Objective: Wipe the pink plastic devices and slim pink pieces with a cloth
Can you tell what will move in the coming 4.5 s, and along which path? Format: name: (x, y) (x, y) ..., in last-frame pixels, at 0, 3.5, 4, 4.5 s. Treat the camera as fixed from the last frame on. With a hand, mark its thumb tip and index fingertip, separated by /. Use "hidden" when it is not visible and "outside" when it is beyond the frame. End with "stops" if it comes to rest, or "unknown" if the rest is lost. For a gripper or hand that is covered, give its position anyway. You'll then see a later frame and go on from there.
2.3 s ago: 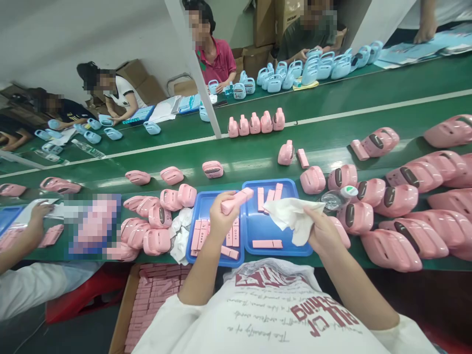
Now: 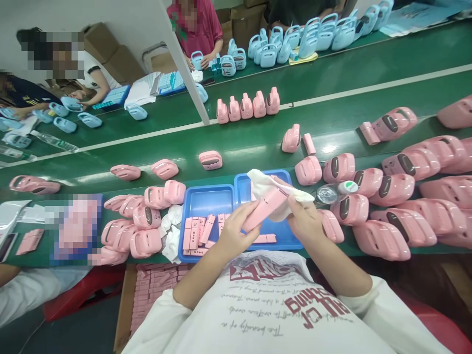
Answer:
white cloth: (274, 189) hidden hidden (308, 172)
slim pink piece: (265, 208) (276, 192) stops
pink plastic device: (125, 172) (231, 201) (232, 195) (246, 195)
clear plastic bottle: (336, 193) hidden (332, 203) (332, 203)
left hand: (260, 225)/(260, 202) (223, 257)/(201, 267) (212, 221)/(207, 228) (226, 203)/(225, 213)

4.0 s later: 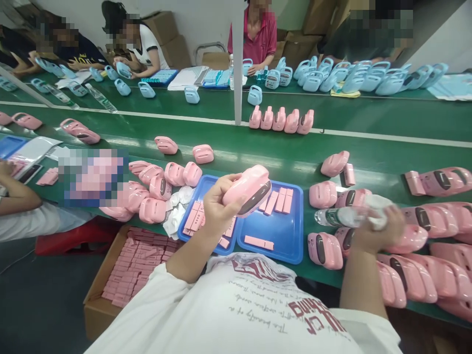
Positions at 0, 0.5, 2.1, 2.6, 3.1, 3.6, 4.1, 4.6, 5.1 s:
white cloth: hidden (332, 187) (281, 189) (286, 211) (269, 243) (318, 172) (299, 233) (324, 231) (306, 205)
pink plastic device: (247, 191) (263, 195) (265, 211) (267, 199) (269, 211) (271, 225) (250, 209) (260, 224) (264, 197)
left hand: (245, 195)/(235, 202) (257, 186)/(248, 197) (252, 181)/(247, 200) (259, 181)/(264, 174) unknown

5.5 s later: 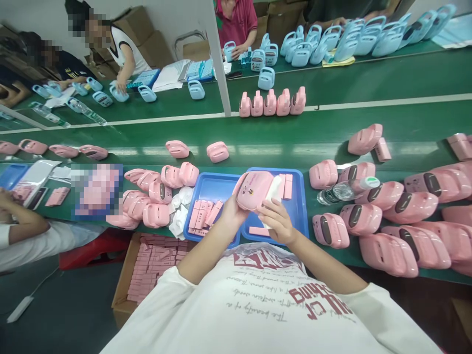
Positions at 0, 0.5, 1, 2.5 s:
white cloth: (274, 194) (296, 198) (281, 155) (310, 209)
slim pink piece: (264, 181) (264, 181) hidden (261, 146)
pink plastic device: (254, 191) (274, 195) (273, 138) (283, 139)
pink plastic device: (218, 151) (218, 151) (218, 151) (208, 164)
left hand: (246, 192)/(247, 185) (264, 196)/(268, 188) unknown
right hand: (269, 223)/(258, 218) (284, 192)/(284, 192) (276, 141)/(280, 147) (317, 197)/(314, 195)

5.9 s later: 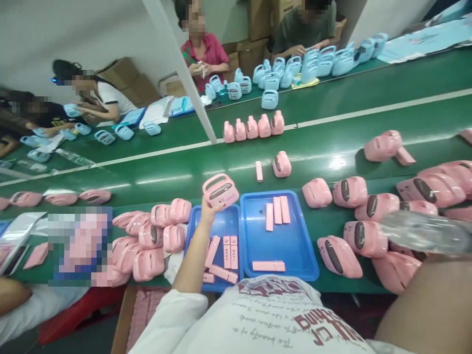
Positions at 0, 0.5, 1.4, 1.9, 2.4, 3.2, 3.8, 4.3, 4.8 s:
white cloth: hidden hidden (368, 209) (276, 257) (263, 264) (266, 267) (282, 223) (265, 225) (275, 241)
pink plastic device: (221, 192) (225, 222) (230, 254) (247, 248) (246, 237) (256, 258) (245, 232) (247, 230) (252, 230)
left hand: (223, 202)/(214, 192) (233, 253)/(214, 215) (243, 285)/(207, 244) (266, 275)/(222, 251) (260, 273)/(226, 231) (273, 277)/(246, 246) (231, 245)/(245, 226) (229, 233)/(254, 228) (227, 229)/(253, 231)

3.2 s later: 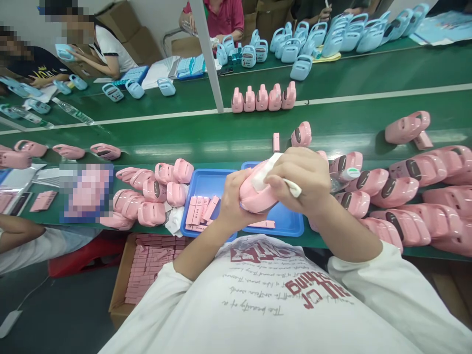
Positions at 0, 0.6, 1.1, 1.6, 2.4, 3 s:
white cloth: (271, 174) (285, 163) (271, 156) (274, 187) (275, 210) (270, 208)
pink plastic device: (257, 190) (250, 172) (250, 173) (255, 177) (243, 183) (227, 149)
left hand: (269, 208)/(252, 175) (237, 178)/(249, 171) (234, 173)/(256, 175) (231, 174)/(255, 178) (244, 191)/(233, 184) (233, 160)/(219, 152)
right hand: (275, 179)/(268, 186) (280, 189)/(268, 165) (254, 205)/(247, 177) (269, 175)/(255, 181) (265, 187)/(261, 195) (262, 192)/(265, 182)

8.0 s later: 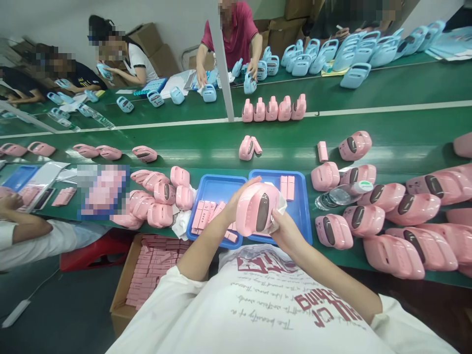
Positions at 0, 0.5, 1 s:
pink plastic device: (257, 208) (262, 202) (270, 223)
left hand: (258, 195)/(261, 182) (249, 206)/(251, 191) (254, 218)/(258, 216)
right hand: (271, 207)/(260, 198) (280, 194)/(265, 193) unknown

